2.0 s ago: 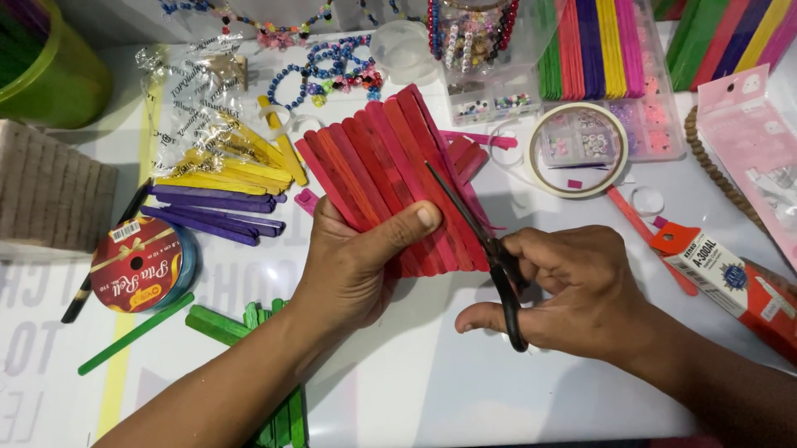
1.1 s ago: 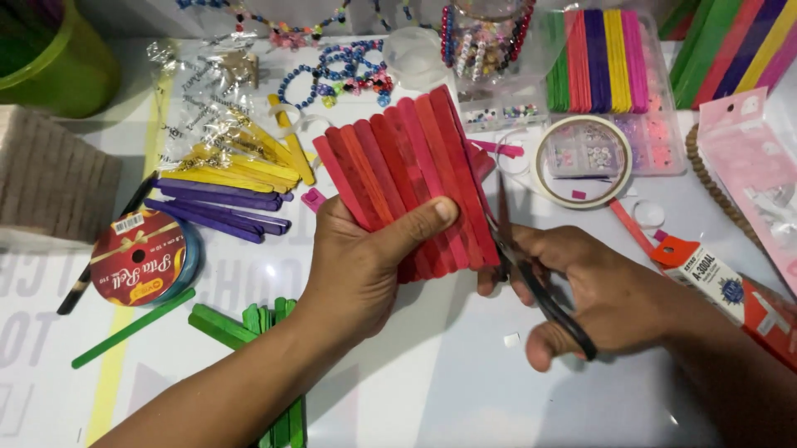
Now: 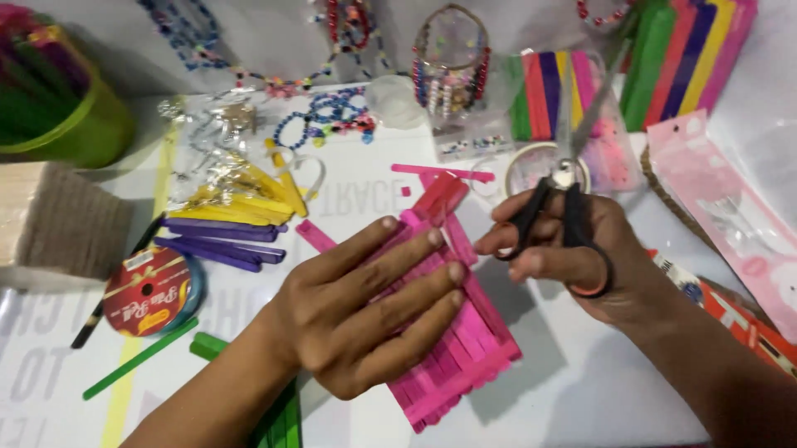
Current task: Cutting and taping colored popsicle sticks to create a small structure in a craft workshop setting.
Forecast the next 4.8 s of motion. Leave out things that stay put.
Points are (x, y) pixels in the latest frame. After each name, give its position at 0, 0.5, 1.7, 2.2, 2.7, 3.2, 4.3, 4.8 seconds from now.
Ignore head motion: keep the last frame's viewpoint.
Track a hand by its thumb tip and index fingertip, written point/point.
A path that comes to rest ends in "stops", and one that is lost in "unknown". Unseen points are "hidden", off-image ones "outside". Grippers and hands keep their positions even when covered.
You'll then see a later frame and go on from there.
black-handled scissors: (564, 184) (529, 206) (479, 275) (472, 279) (473, 277) (480, 276) (476, 273) (474, 276)
red popsicle stick panel: hidden hidden (320, 176) (319, 176) (348, 193) (379, 218) stops
left hand: (430, 330)/(455, 301) (432, 333)/(463, 307) (352, 184)/(351, 151) (355, 187)/(353, 149) (384, 206)/(377, 167) (415, 230)/(417, 203) (414, 229)/(410, 196) (414, 228)/(410, 194)
right hand: (515, 268)/(497, 215) (487, 294)/(486, 253) (470, 382)/(474, 298) (475, 392)/(468, 309) (461, 379)/(464, 312) (454, 363)/(456, 295) (449, 357)/(468, 310) (448, 353)/(477, 313)

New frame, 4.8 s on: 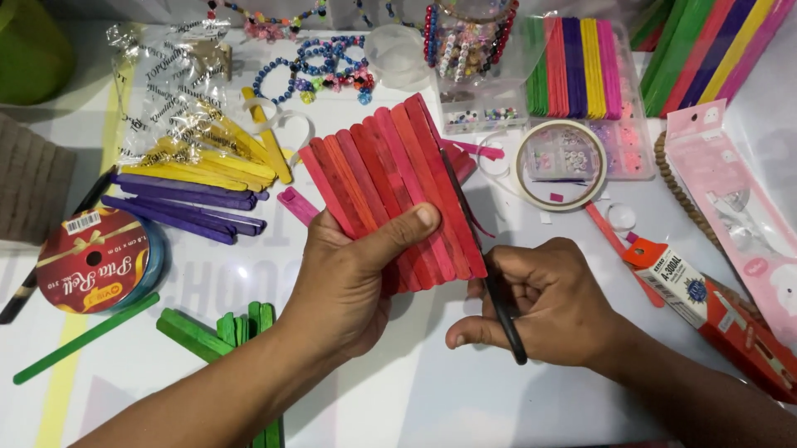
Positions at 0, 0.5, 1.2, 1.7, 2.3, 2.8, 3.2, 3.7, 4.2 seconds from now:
black-handled scissors: (483, 265) (482, 264) (482, 268) (483, 260) (502, 253) (486, 279) (476, 294) (472, 296) (480, 299)
red popsicle stick panel: (396, 193) (394, 193) (394, 194) (390, 186) (386, 257) (317, 371) stops
pink popsicle stick panel: hidden hidden hidden hidden (413, 190) (391, 229) (383, 242) (385, 253) (382, 248)
left hand: (433, 210)/(426, 168) (433, 212)/(427, 164) (434, 214)/(427, 168) (431, 209)/(422, 167) (351, 135)/(379, 146) (388, 190)/(388, 188) (395, 200)/(369, 215) (402, 208)/(324, 232) (389, 191)/(367, 215)
right hand: (452, 347)/(483, 305) (445, 349)/(471, 298) (440, 337)/(503, 310) (443, 324)/(499, 304) (476, 321)/(526, 291) (472, 371)/(501, 327) (477, 394)/(470, 333) (476, 405)/(458, 339) (468, 398)/(469, 343)

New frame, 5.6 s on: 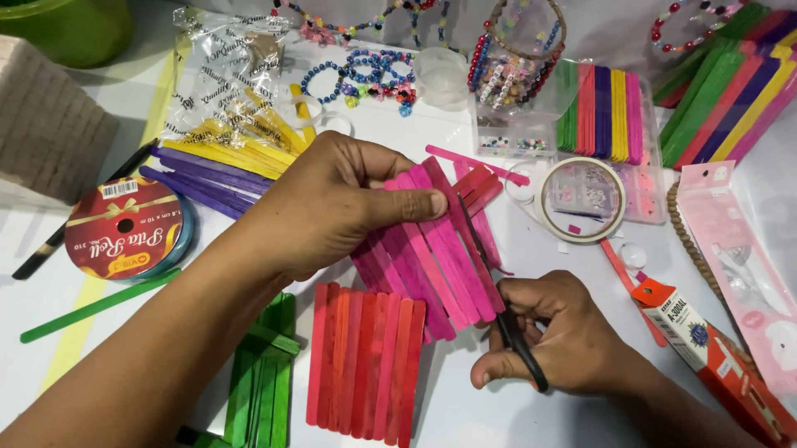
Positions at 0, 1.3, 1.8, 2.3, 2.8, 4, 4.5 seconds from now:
pink popsicle stick panel: (430, 251) (431, 259) (430, 259) (433, 254) (433, 255) (441, 277) (441, 275)
left hand: (444, 203)/(439, 212) (445, 206)/(443, 209) (444, 207)/(443, 209) (442, 205)/(443, 201) (440, 208)/(442, 206) (455, 226)/(458, 224) (457, 229)/(458, 234)
right hand: (467, 385)/(490, 344) (477, 386)/(503, 345) (472, 378)/(507, 347) (467, 372)/(502, 345) (462, 366)/(507, 348) (467, 380)/(481, 334) (470, 374)/(507, 344)

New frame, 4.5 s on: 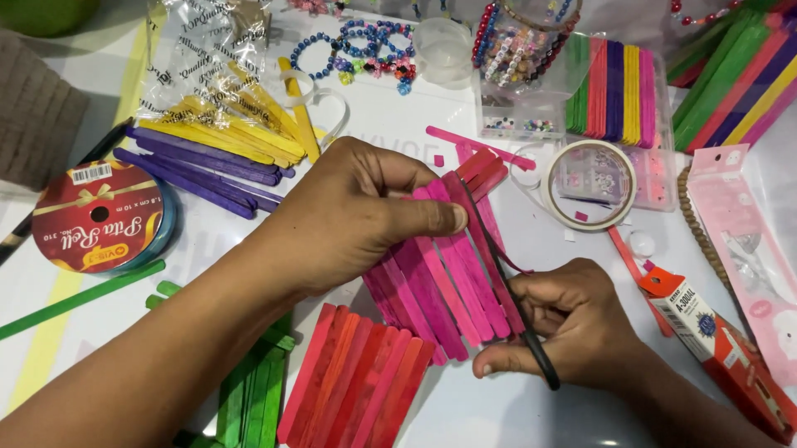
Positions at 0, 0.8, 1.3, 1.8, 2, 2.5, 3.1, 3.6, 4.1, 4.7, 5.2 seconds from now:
black-handled scissors: (512, 299) (516, 299) (510, 290) (513, 294) (513, 294) (507, 292) (504, 292) (501, 271) (502, 281) (512, 282) (513, 282)
pink popsicle stick panel: (446, 269) (444, 268) (442, 274) (444, 279) (444, 279) (443, 280) (448, 288) (449, 270) (457, 276) (468, 276) (465, 278)
left hand: (464, 220)/(465, 224) (464, 215)/(461, 225) (469, 223)/(466, 233) (474, 231)/(472, 240) (473, 229)/(471, 241) (472, 230)/(476, 237) (476, 236)/(480, 240) (473, 211)/(466, 225) (472, 211)/(468, 224) (479, 226)/(481, 232) (483, 225)/(482, 230)
right hand: (474, 370)/(513, 338) (492, 392)/(514, 351) (477, 374)/(528, 338) (479, 383)/(542, 343) (478, 380)/(558, 341) (471, 380)/(557, 337) (481, 395)/(564, 328) (487, 368)/(498, 322) (488, 389)/(539, 330) (486, 386)/(533, 323) (479, 374)/(530, 329)

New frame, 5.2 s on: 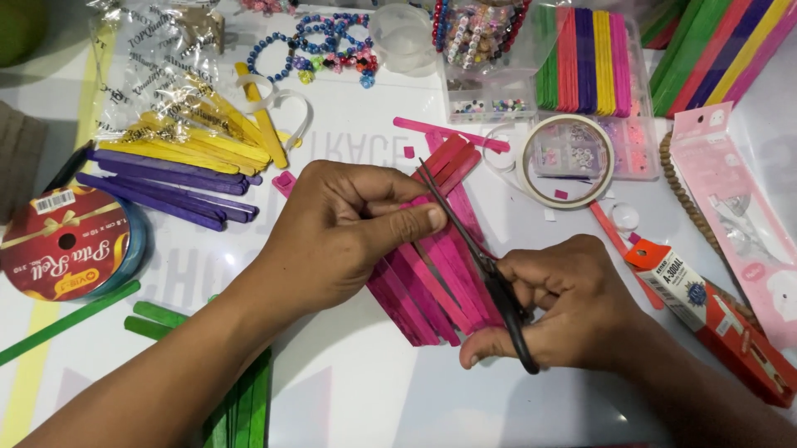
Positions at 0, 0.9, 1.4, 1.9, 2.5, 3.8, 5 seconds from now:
black-handled scissors: (489, 269) (502, 248) (501, 246) (504, 239) (584, 207) (551, 290) (551, 290)
pink popsicle stick panel: (432, 271) (444, 258) (445, 266) (452, 279) (419, 205) (404, 218) (418, 225)
left hand: (445, 216)/(445, 221) (467, 191)/(467, 200) (472, 207)/(472, 220) (478, 219)/(486, 224) (394, 125)/(403, 143) (389, 136)/(393, 151) (408, 153)/(411, 158)
right hand: (460, 366)/(509, 316) (459, 336)/(512, 296) (459, 340)/(511, 291) (462, 320)/(540, 295) (552, 283)/(578, 239) (508, 260)/(501, 223) (480, 245)/(495, 249)

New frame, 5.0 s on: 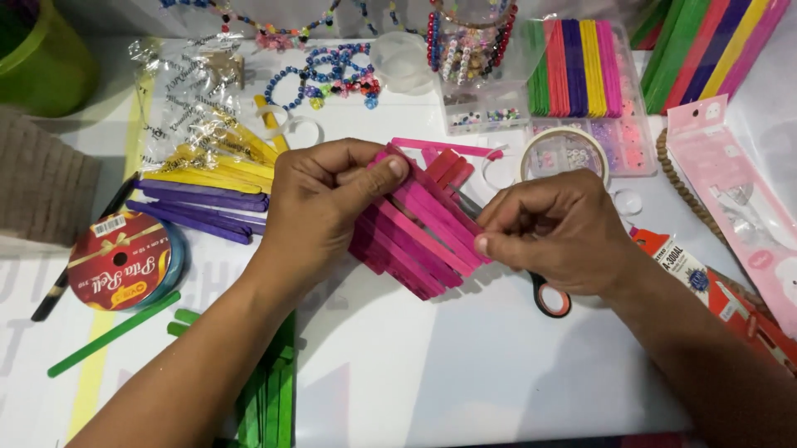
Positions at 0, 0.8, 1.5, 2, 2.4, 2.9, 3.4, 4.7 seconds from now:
pink popsicle stick panel: (417, 227) (432, 193) (445, 213) (461, 232) (473, 239) (478, 229) (488, 197) (483, 155)
left hand: (402, 163)/(407, 167) (434, 208)/(449, 199) (451, 228)/(447, 235) (469, 251)/(469, 247) (480, 260)/(483, 255) (492, 275)/(487, 253) (480, 265)/(479, 256) (475, 236)/(476, 236)
right hand: (476, 242)/(491, 245) (487, 208)/(487, 208) (476, 224)/(478, 226) (481, 207)/(481, 209) (488, 213)/(486, 205) (489, 206)/(495, 206) (499, 192)/(520, 211) (467, 215)/(469, 206)

